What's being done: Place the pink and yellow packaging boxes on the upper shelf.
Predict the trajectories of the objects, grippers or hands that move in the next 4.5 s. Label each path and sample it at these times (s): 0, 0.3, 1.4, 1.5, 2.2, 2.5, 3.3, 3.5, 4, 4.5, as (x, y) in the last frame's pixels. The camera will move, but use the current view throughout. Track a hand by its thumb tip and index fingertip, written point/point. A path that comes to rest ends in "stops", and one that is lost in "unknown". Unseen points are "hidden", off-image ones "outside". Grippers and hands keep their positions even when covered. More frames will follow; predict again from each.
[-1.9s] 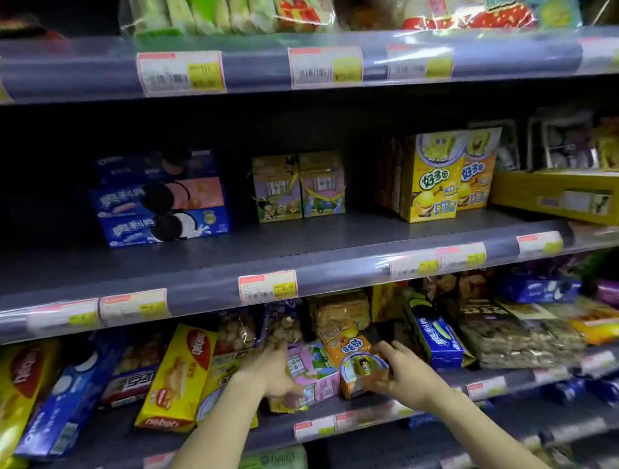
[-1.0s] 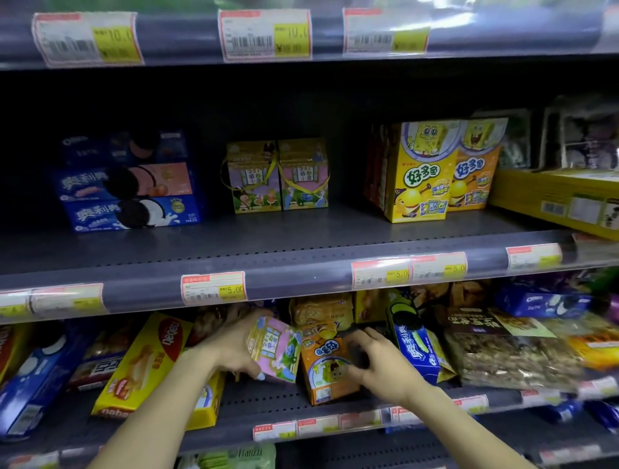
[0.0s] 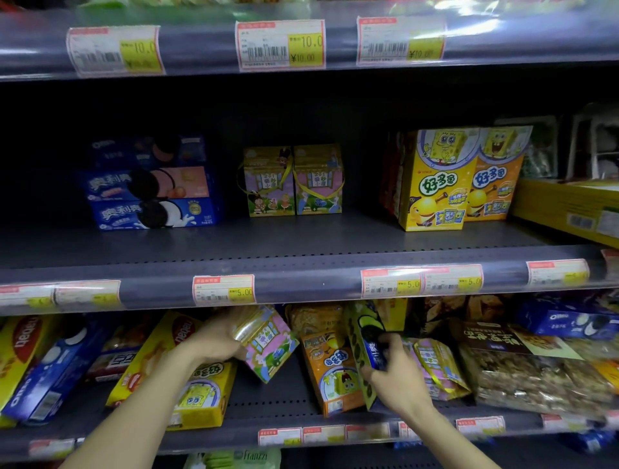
pink and yellow house-shaped box: (265, 342) (264, 341) (274, 348) (273, 349) (268, 351) (268, 352) (271, 347) (267, 351) (266, 405) (243, 264)
pink and yellow house-shaped box: (435, 367) (435, 367) (397, 363) (394, 363) (391, 358) (385, 343) (394, 336) (383, 342) (362, 389) (360, 259)
green and blue Oreo box: (368, 350) (342, 346) (325, 358) stops
left hand: (245, 357)/(251, 323) (244, 353)/(249, 322) (253, 362)/(263, 324) (251, 363)/(259, 322) (250, 367)/(260, 325) (251, 369)/(258, 318) (256, 355)/(258, 317) (248, 366)/(249, 316) (245, 409)/(257, 351) (215, 266)/(230, 207)
right hand: (359, 366)/(377, 339) (330, 362)/(350, 334) (380, 368)/(406, 343) (381, 368)/(407, 340) (376, 361)/(394, 352) (375, 371)/(395, 333) (388, 366)/(405, 326) (381, 377)/(394, 329) (381, 429)/(366, 345) (372, 317)/(370, 235)

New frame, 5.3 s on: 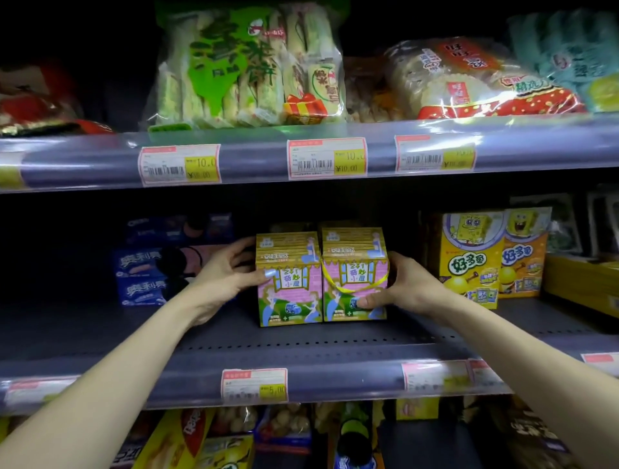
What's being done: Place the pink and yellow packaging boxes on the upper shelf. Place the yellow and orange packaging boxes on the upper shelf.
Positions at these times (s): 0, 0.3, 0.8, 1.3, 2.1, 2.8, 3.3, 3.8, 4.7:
pink and yellow house-shaped box: (289, 278) (291, 275) (291, 265) stops
pink and yellow house-shaped box: (354, 274) (353, 271) (346, 263) stops
yellow SpongeBob snack box: (224, 454) (224, 454) (224, 454) (224, 454) (224, 454) (224, 454) (224, 454) outside (240, 467)
green and blue Oreo box: (355, 440) (355, 440) (355, 440) (355, 440) (355, 440) (355, 440) (355, 440) (355, 440) outside
left hand: (269, 277)/(263, 238) (277, 283)/(263, 234) (281, 271)/(275, 236) (283, 268)/(278, 235) (283, 266)/(280, 245) (226, 343)/(220, 312) outside outside outside/(204, 453)
right hand: (357, 307)/(366, 266) (354, 301)/(368, 256) (347, 289)/(354, 256) (345, 287)/(351, 257) (344, 285)/(357, 251) (349, 287)/(372, 256) (406, 405)/(411, 378) outside outside/(376, 438)

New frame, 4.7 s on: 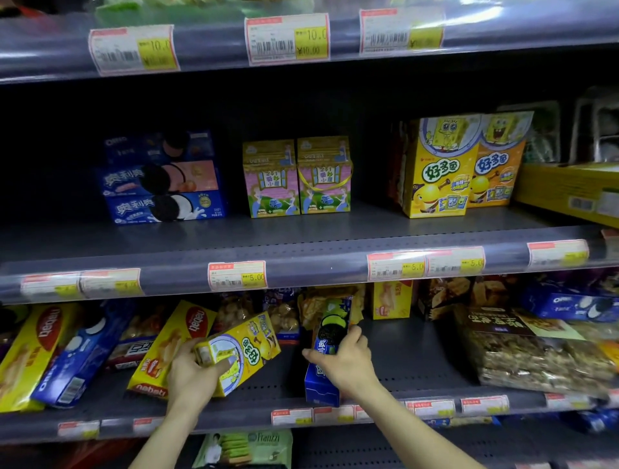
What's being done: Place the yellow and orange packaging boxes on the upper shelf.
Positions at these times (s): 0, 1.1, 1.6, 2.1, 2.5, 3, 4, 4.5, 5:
yellow SpongeBob snack box: (239, 353) (254, 351) (252, 354) (257, 349) (250, 344) (269, 345) (280, 357) (325, 369) (347, 367)
orange SpongeBob snack box: (345, 364) (345, 364) (345, 364) (330, 358) (324, 355) (332, 349) (374, 350) (472, 358) (542, 363)
green and blue Oreo box: (327, 350) (407, 354) (393, 340) (417, 353) stops
left hand: (233, 360)/(206, 340) (247, 351)/(216, 324) (243, 354)/(217, 327) (238, 345)/(219, 317) (233, 333)/(223, 302) (257, 347)/(254, 297) (275, 349)/(268, 315) (341, 362)/(331, 324) (386, 364)/(365, 326)
right hand: (304, 346)/(351, 327) (413, 371)/(433, 342) (377, 351)/(393, 333) (323, 360)/(353, 353) (322, 367)/(342, 348) (340, 347)/(364, 328) (382, 317)/(382, 314) (465, 303)/(454, 291) (521, 298)/(502, 288)

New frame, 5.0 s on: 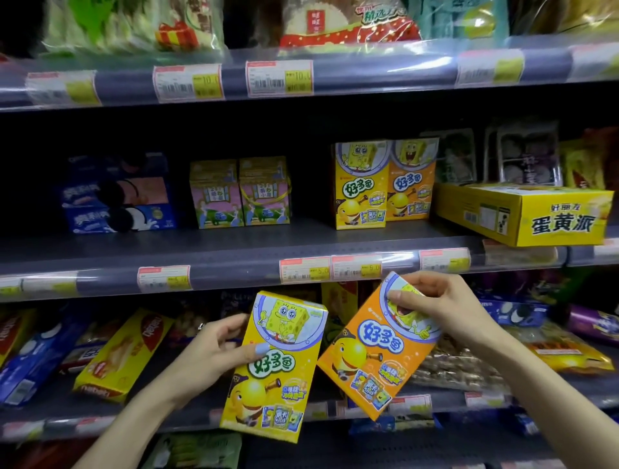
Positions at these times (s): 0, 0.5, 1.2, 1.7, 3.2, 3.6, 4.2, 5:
yellow SpongeBob snack box: (275, 366) (305, 278) (352, 192) (363, 194) (367, 191) (368, 189) stops
orange SpongeBob snack box: (381, 345) (415, 252) (436, 182) (436, 182) (420, 185) stops
left hand: (271, 352)/(275, 324) (292, 264)/(293, 243) (344, 173)/(340, 167) (357, 182)/(348, 165) (366, 201)/(361, 179) (370, 199)/(356, 180) (369, 199)/(355, 185) (304, 254)/(305, 227)
right hand: (392, 296)/(388, 289) (421, 202)/(408, 184) (427, 131)/(428, 126) (420, 140)/(423, 124) (419, 167)/(412, 132) (418, 166)/(414, 127) (417, 167)/(415, 128) (414, 188)/(426, 164)

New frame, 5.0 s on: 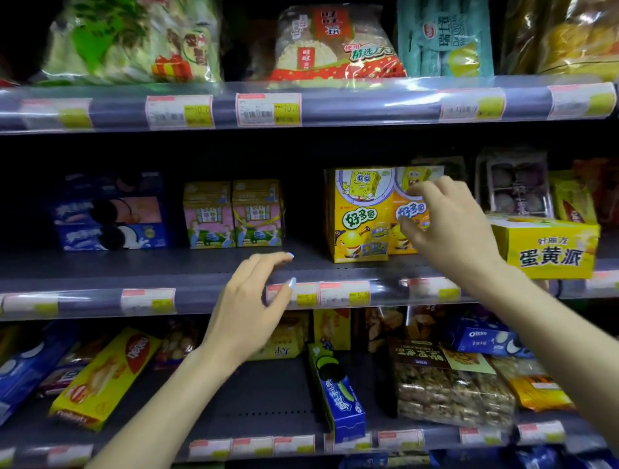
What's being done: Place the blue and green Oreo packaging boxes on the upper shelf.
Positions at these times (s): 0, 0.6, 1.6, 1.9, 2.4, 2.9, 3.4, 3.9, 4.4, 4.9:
green and blue Oreo box: (337, 392) (323, 390) (240, 400) (213, 402) (158, 398) (131, 396) (108, 375) (103, 391) (103, 390) (87, 390)
blue Oreo box: (29, 369) (29, 369) (29, 369) (29, 369) (29, 369) (54, 355) (67, 356) (94, 372) (95, 375) (101, 379)
left hand: (291, 281)/(292, 253) (221, 389)/(227, 370) (162, 431)/(173, 408) (142, 429)/(151, 407) (100, 429)/(115, 415) (15, 392)/outside (23, 392)/(9, 373) (45, 388)/(49, 371) (43, 374)/(52, 370) (42, 383)/(48, 371)
right hand: (403, 216)/(415, 193) (314, 384)/(336, 356) (227, 420)/(261, 383) (194, 429)/(236, 383) (140, 427)/(182, 391) (107, 420)/(151, 394) (82, 400)/(132, 367) (88, 383)/(128, 380) (90, 386)/(121, 377) (48, 379)/(115, 372)

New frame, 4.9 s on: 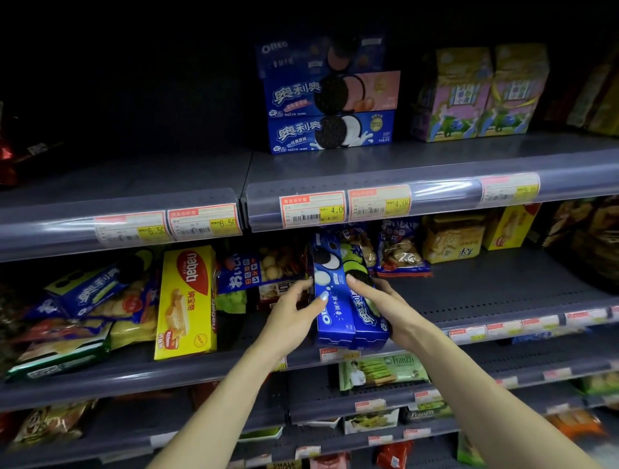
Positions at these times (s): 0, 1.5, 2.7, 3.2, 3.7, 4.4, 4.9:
green and blue Oreo box: (362, 295) (346, 277) (219, 282) (222, 280) (233, 287) (321, 300) (394, 275)
blue Oreo box: (331, 288) (331, 300) (213, 312) (215, 314) (227, 324) (320, 354) (389, 347)
green and blue Oreo box: (99, 283) (99, 283) (104, 282) (118, 279) (102, 308) (156, 325) (158, 302)
left hand: (325, 292)/(320, 282) (284, 305)/(289, 287) (101, 307)/(42, 289) (105, 299)/(73, 291) (74, 361)/(36, 344) (101, 416)/(60, 383) (79, 408)/(29, 363)
right hand: (346, 286)/(358, 279) (311, 311)/(361, 258) (187, 336)/(233, 270) (190, 337)/(235, 271) (205, 351)/(243, 270) (315, 397)/(322, 275) (394, 400)/(386, 252)

